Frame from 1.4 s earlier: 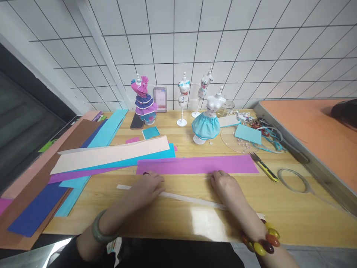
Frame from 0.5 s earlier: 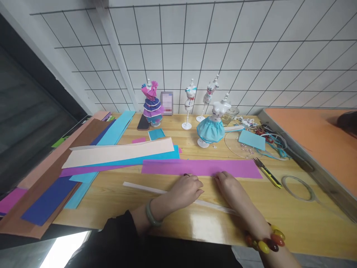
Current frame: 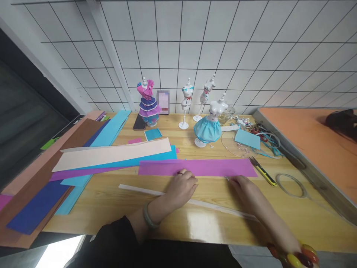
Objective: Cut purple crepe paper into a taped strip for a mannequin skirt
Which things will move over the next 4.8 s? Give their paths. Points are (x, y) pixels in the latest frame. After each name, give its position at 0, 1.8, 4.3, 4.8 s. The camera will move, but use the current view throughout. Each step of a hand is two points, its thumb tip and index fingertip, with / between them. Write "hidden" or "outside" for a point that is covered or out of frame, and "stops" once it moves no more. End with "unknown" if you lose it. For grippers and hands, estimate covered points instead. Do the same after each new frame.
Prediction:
thin pale paper strip: (191, 201) hidden (172, 208) (173, 201)
left hand: (197, 186)/(197, 187) (193, 181)/(194, 180) (138, 191)/(137, 189) (135, 187)/(134, 191)
right hand: (232, 180)/(231, 183) (251, 116)/(251, 115) unknown

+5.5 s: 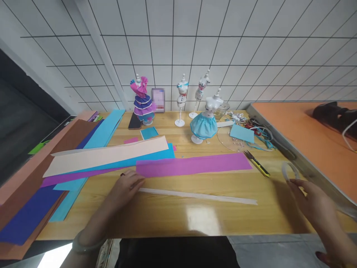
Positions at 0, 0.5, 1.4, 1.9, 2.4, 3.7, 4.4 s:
roll of white tape: (291, 176) (261, 201) (217, 189) (219, 189) (206, 204) (192, 190) (196, 189)
left hand: (143, 181)/(146, 182) (189, 190)/(192, 176) (199, 185)/(202, 192) (188, 189)/(183, 193) (188, 196)/(184, 198) (136, 178)/(129, 183) (135, 179)/(127, 182)
right hand: (289, 186)/(287, 185) (294, 217)/(278, 227) (232, 177)/(226, 192) (231, 183)/(229, 198) (218, 207)/(209, 191) (189, 174)/(194, 180) (189, 173)/(197, 179)

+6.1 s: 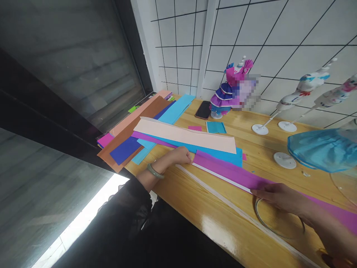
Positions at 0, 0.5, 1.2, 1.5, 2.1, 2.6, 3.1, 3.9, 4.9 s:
purple crepe paper strip: (262, 183) (262, 183) (261, 183) (262, 184) (260, 183) (258, 182) (256, 180) (262, 183) (269, 190)
roll of white tape: (279, 217) (279, 218) (276, 217) (276, 215) (272, 213) (271, 212) (269, 212) (276, 214) (287, 217)
left hand: (190, 163)/(184, 161) (190, 163)/(185, 160) (190, 162)/(185, 162) (190, 162)/(184, 161) (191, 162)/(185, 162) (187, 158)/(183, 158) (247, 186)/(247, 187) (249, 187)/(243, 184) (251, 187)/(245, 183)
right hand: (252, 190)/(258, 200) (251, 192)/(257, 202) (251, 192)/(260, 201) (250, 191)/(260, 199) (251, 191)/(265, 199) (250, 191)/(264, 198) (251, 191)/(261, 198) (274, 198)/(262, 199) unknown

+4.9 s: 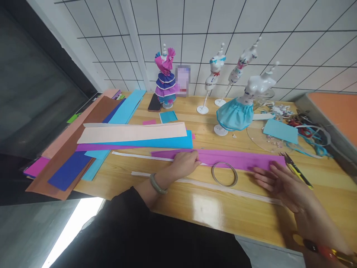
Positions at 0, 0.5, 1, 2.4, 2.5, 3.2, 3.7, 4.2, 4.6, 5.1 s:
purple crepe paper strip: (215, 158) (217, 159) (216, 160) (216, 160) (216, 160) (222, 161) (223, 166) (220, 164) stops
roll of white tape: (224, 174) (226, 177) (232, 171) (221, 174) (220, 176) (220, 173) (218, 165) (218, 164) (218, 165) (220, 166)
left hand: (200, 161)/(197, 160) (199, 161)/(197, 160) (200, 162)/(197, 160) (203, 160)/(206, 150) (202, 160)/(205, 150) (212, 175)/(222, 171) (215, 165)/(215, 166) (217, 164)/(213, 165) (216, 164)/(213, 165) (217, 167)/(215, 166)

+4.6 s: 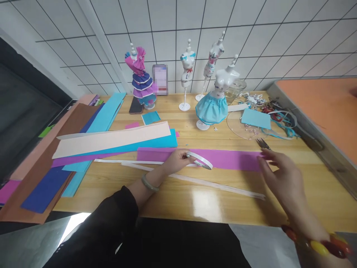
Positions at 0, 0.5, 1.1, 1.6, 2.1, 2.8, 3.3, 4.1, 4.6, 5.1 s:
roll of white tape: (199, 160) (201, 161) (209, 174) (211, 177) (213, 175) (216, 177) (212, 184) (213, 169) (237, 177) (241, 179)
left hand: (198, 160)/(197, 161) (199, 162)/(198, 161) (194, 168)/(202, 157) (196, 170)/(202, 162) (200, 171)/(204, 167) (202, 169)/(202, 169) (202, 169)/(202, 169) (202, 173)/(203, 167) (200, 173)/(205, 168) (198, 175)/(205, 160)
right hand: (257, 160)/(256, 152) (203, 167)/(202, 162) (203, 168)/(205, 166) (203, 167)/(207, 167) (204, 167)/(207, 167) (211, 167)/(211, 165) (219, 183)/(209, 175) (207, 168)/(209, 170) (215, 170)/(220, 173) (217, 172)/(224, 175)

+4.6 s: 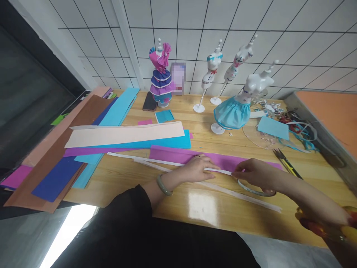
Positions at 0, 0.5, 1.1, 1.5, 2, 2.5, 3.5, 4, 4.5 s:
left hand: (215, 178)/(221, 173) (213, 179)/(221, 165) (205, 164)/(210, 163) (209, 172)/(207, 168) (209, 172)/(208, 170) (208, 172)/(208, 171) (212, 179)/(210, 172) (227, 182)/(225, 176) (226, 183)/(225, 177)
right hand: (232, 176)/(237, 180) (235, 179)/(242, 182) (233, 176)/(240, 181) (235, 175)/(240, 179) (233, 173)/(241, 178) (231, 173)/(241, 176) (231, 173)/(238, 177) (232, 173)/(240, 176) (240, 173)/(248, 180)

